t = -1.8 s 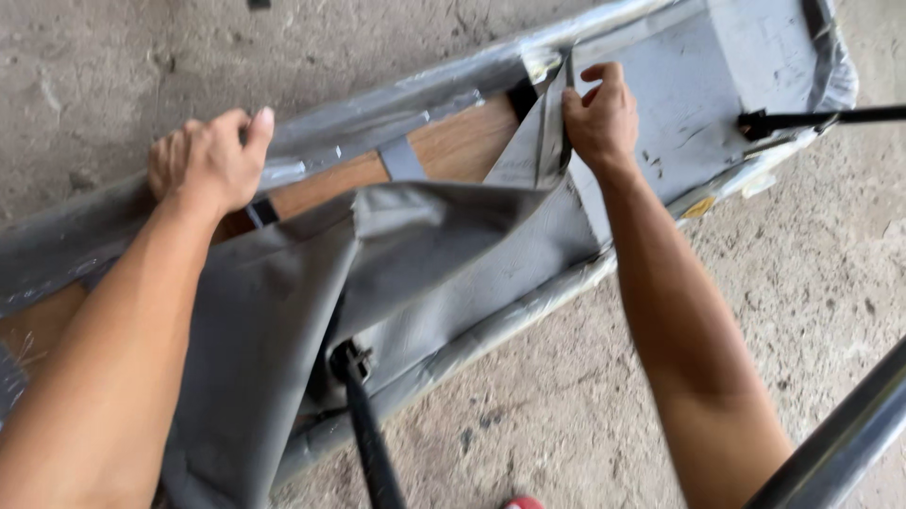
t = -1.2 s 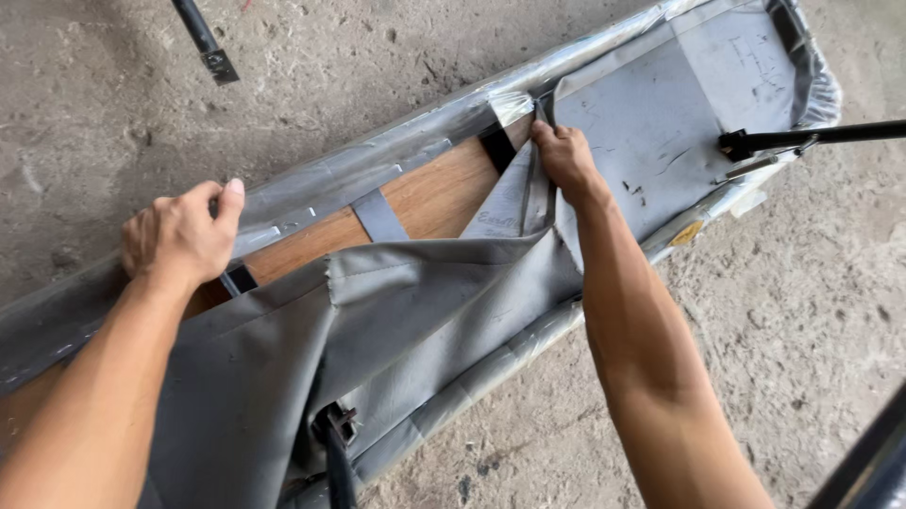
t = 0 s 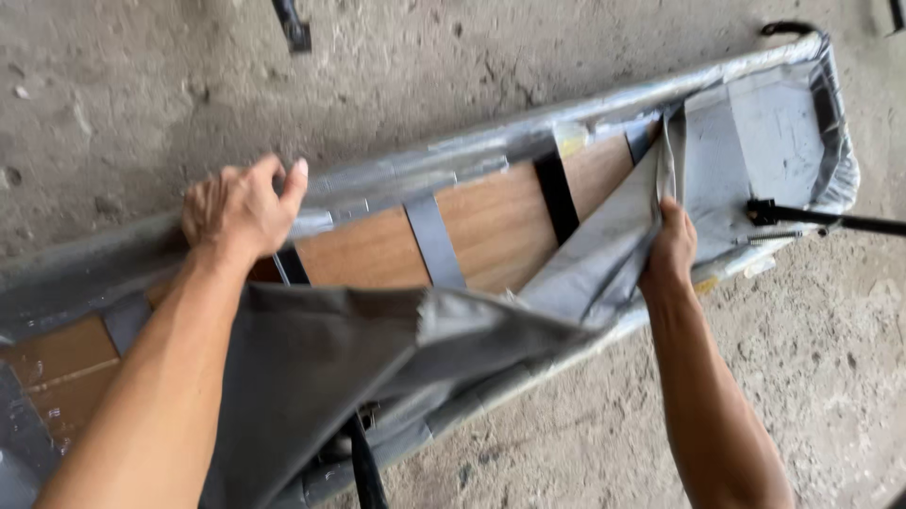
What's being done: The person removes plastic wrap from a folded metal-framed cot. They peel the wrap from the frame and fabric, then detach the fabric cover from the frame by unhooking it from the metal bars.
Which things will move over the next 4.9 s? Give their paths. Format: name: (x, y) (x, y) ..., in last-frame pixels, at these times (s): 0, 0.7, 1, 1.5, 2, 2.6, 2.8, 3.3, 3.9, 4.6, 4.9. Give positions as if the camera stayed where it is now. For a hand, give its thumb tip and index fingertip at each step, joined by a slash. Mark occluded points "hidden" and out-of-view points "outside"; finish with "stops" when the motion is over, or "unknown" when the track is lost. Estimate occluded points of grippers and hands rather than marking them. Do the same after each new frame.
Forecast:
gray fabric cover: (453, 339) (411, 300) stops
clear plastic wrap: (411, 173) (411, 173) (411, 173) (411, 173) (208, 459) (211, 475) outside outside (131, 456) outside outside
left hand: (302, 162)/(278, 184) (259, 217)/(247, 185) (51, 425)/(59, 410) (136, 405)/(120, 398) (179, 470)/(111, 434) (172, 456)/(148, 448) outside outside outside outside outside
right hand: (671, 204)/(651, 206) (640, 242)/(663, 214) (611, 298)/(609, 269) outside (135, 469)/(129, 455) (175, 433)/(169, 418) (171, 463)/(117, 459) outside/(127, 503) (157, 499)/outside (152, 453)/(172, 473) (131, 470)/(152, 469)

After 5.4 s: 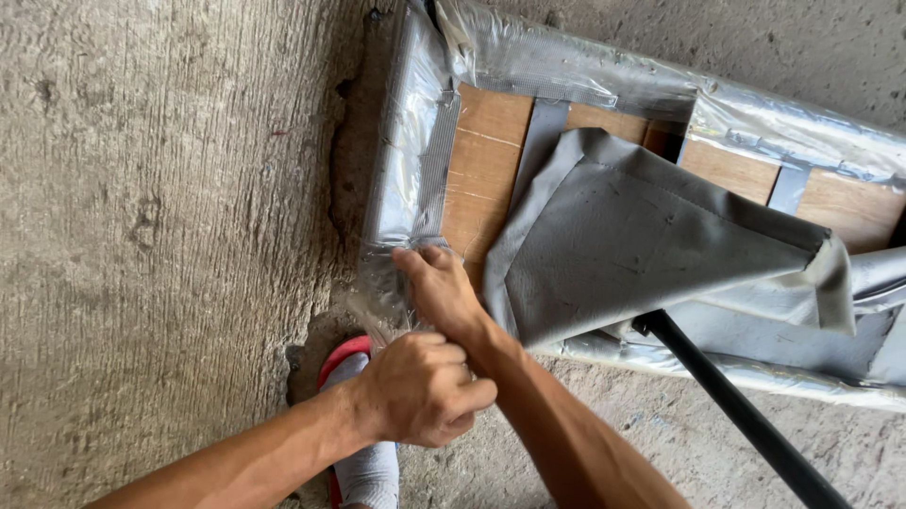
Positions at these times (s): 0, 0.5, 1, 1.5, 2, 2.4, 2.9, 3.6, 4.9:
clear plastic wrap: (385, 300) (344, 376) (341, 337) (342, 343) (344, 364) (332, 361) (346, 358) (323, 330) (347, 354)
left hand: (461, 404)/(454, 403) (385, 229)/(362, 232) (401, 163)/(393, 169) (403, 200)/(397, 191) (391, 201)/(377, 200) (412, 180)/(384, 165) (445, 118)/(438, 131) (457, 119)/(435, 140) (434, 128)/(416, 154)
right hand: (401, 248)/(404, 275) (347, 269)/(346, 261) (425, 223)/(425, 198) (412, 249)/(429, 190) (400, 262)/(424, 195) (402, 258)/(427, 193) (459, 172)/(473, 123) (443, 184)/(458, 137) (433, 179)/(446, 127)

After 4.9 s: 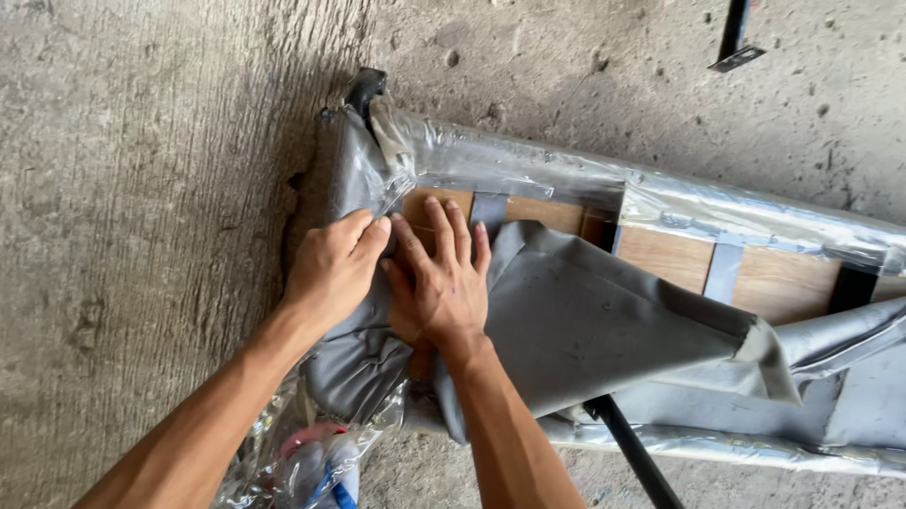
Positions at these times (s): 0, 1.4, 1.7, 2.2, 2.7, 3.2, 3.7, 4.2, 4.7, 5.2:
clear plastic wrap: (297, 445) (274, 409) (284, 403) (264, 394) (269, 389) (264, 369) (264, 333) (250, 335) (249, 319) (253, 305)
left hand: (383, 220)/(369, 241) (399, 213)/(392, 162) (388, 180)/(391, 149) (414, 179)/(401, 175) (388, 189)/(375, 167) (401, 175)/(379, 191) (297, 115)/(295, 149) (381, 159)/(368, 97) (416, 130)/(429, 136) (412, 163)/(424, 142)
right hand: (387, 263)/(398, 215) (392, 258)/(407, 213) (393, 259)/(407, 212) (395, 260)/(407, 213) (396, 260)/(407, 211) (396, 260)/(406, 212) (400, 259)/(412, 213) stops

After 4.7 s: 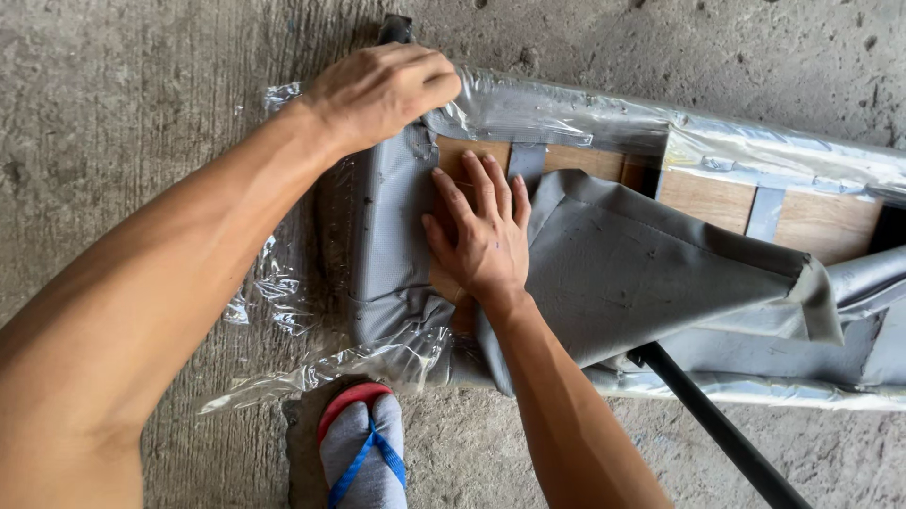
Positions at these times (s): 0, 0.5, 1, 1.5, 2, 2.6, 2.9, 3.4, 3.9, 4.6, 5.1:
clear plastic wrap: (276, 283) (277, 270) (274, 270) (265, 260) (272, 241) (296, 120) (295, 118) (288, 126) (294, 115) (278, 152) (279, 148)
left hand: (434, 79)/(448, 84) (431, 115)/(442, 91) (436, 135)/(432, 95) (447, 119)/(421, 104) (458, 97)/(451, 47) (532, 157)/(548, 122) (545, 144)/(549, 131) (575, 150)/(566, 115) (612, 99)/(564, 88) (610, 119)/(637, 106) (663, 148)/(618, 139)
right hand: (429, 219)/(439, 168) (427, 221)/(437, 170) (425, 219)/(434, 170) (420, 223)/(433, 172) (418, 223)/(431, 171) (415, 222)/(431, 181) (415, 224)/(433, 179) (408, 227)/(427, 176) (409, 222)/(423, 168) (404, 241)/(424, 176) (422, 232)/(431, 188)

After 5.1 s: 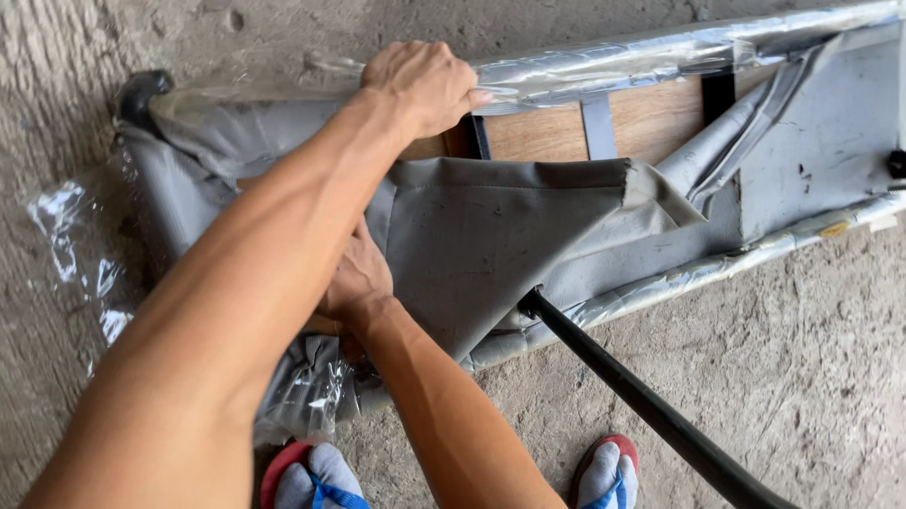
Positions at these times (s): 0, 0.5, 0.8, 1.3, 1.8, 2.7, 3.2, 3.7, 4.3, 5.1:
clear plastic wrap: (88, 247) (80, 250) (81, 254) (91, 303) (103, 300) (107, 293) (108, 287) (80, 247) (151, 368) (150, 372)
left hand: (485, 99)/(444, 105) (477, 68)/(439, 104) (490, 112)/(457, 79) (501, 89)/(508, 67) (535, 83)/(521, 86) (545, 89)/(525, 100) (557, 34)/(543, 57) (503, 55)/outside (367, 385)/(341, 386) (361, 368)/(331, 351)
right hand: (294, 268)/(285, 222) (286, 275)/(271, 231) (284, 276)/(272, 228) (416, 233)/(424, 194) (551, 104)/(542, 100) (542, 91)/(536, 106) (575, 19)/(561, 43) (641, 7)/(600, 22) (281, 316)/(286, 301) (422, 321)/(404, 284)

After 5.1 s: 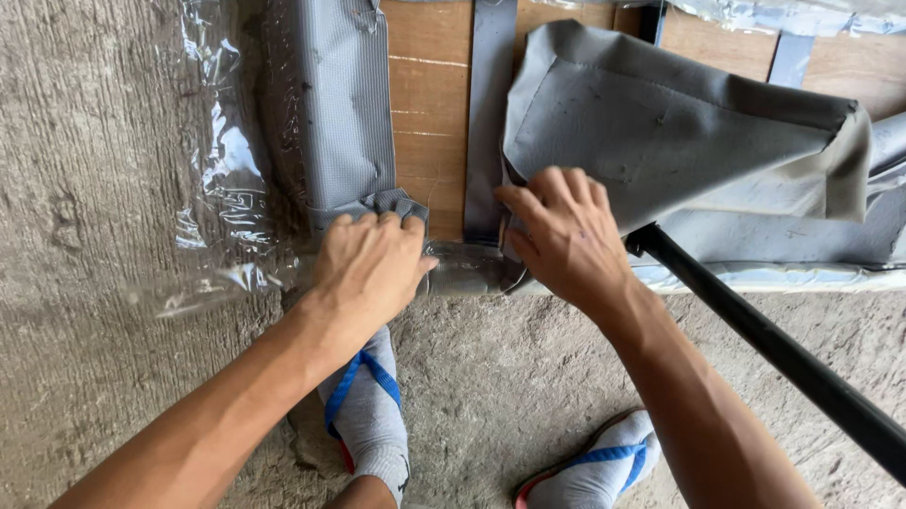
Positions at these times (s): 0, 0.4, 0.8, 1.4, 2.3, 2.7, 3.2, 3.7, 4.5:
gray fabric cover: (701, 148) (698, 153) (704, 150) (718, 141) (705, 133) (702, 150) (691, 137) (696, 136) (701, 132)
clear plastic wrap: (226, 198) (229, 207) (218, 214) (210, 199) (241, 300) (258, 322) (236, 271) (222, 245) (248, 273)
left hand: (428, 260)/(402, 234) (437, 251)/(415, 233) (436, 257)/(410, 250) (422, 261)/(399, 251) (423, 245)/(409, 258) (470, 323)/(453, 330) (495, 294)/(455, 253) (519, 253)/(494, 242) (525, 321)/(507, 310)
right hand: (506, 232)/(501, 185) (520, 197)/(493, 160) (480, 66)/(486, 66) (511, 234)/(492, 207) (442, 177)/(475, 117) (444, 170)/(485, 106) (502, 191)/(505, 185) (491, 206)/(520, 189) (491, 208)/(519, 186)

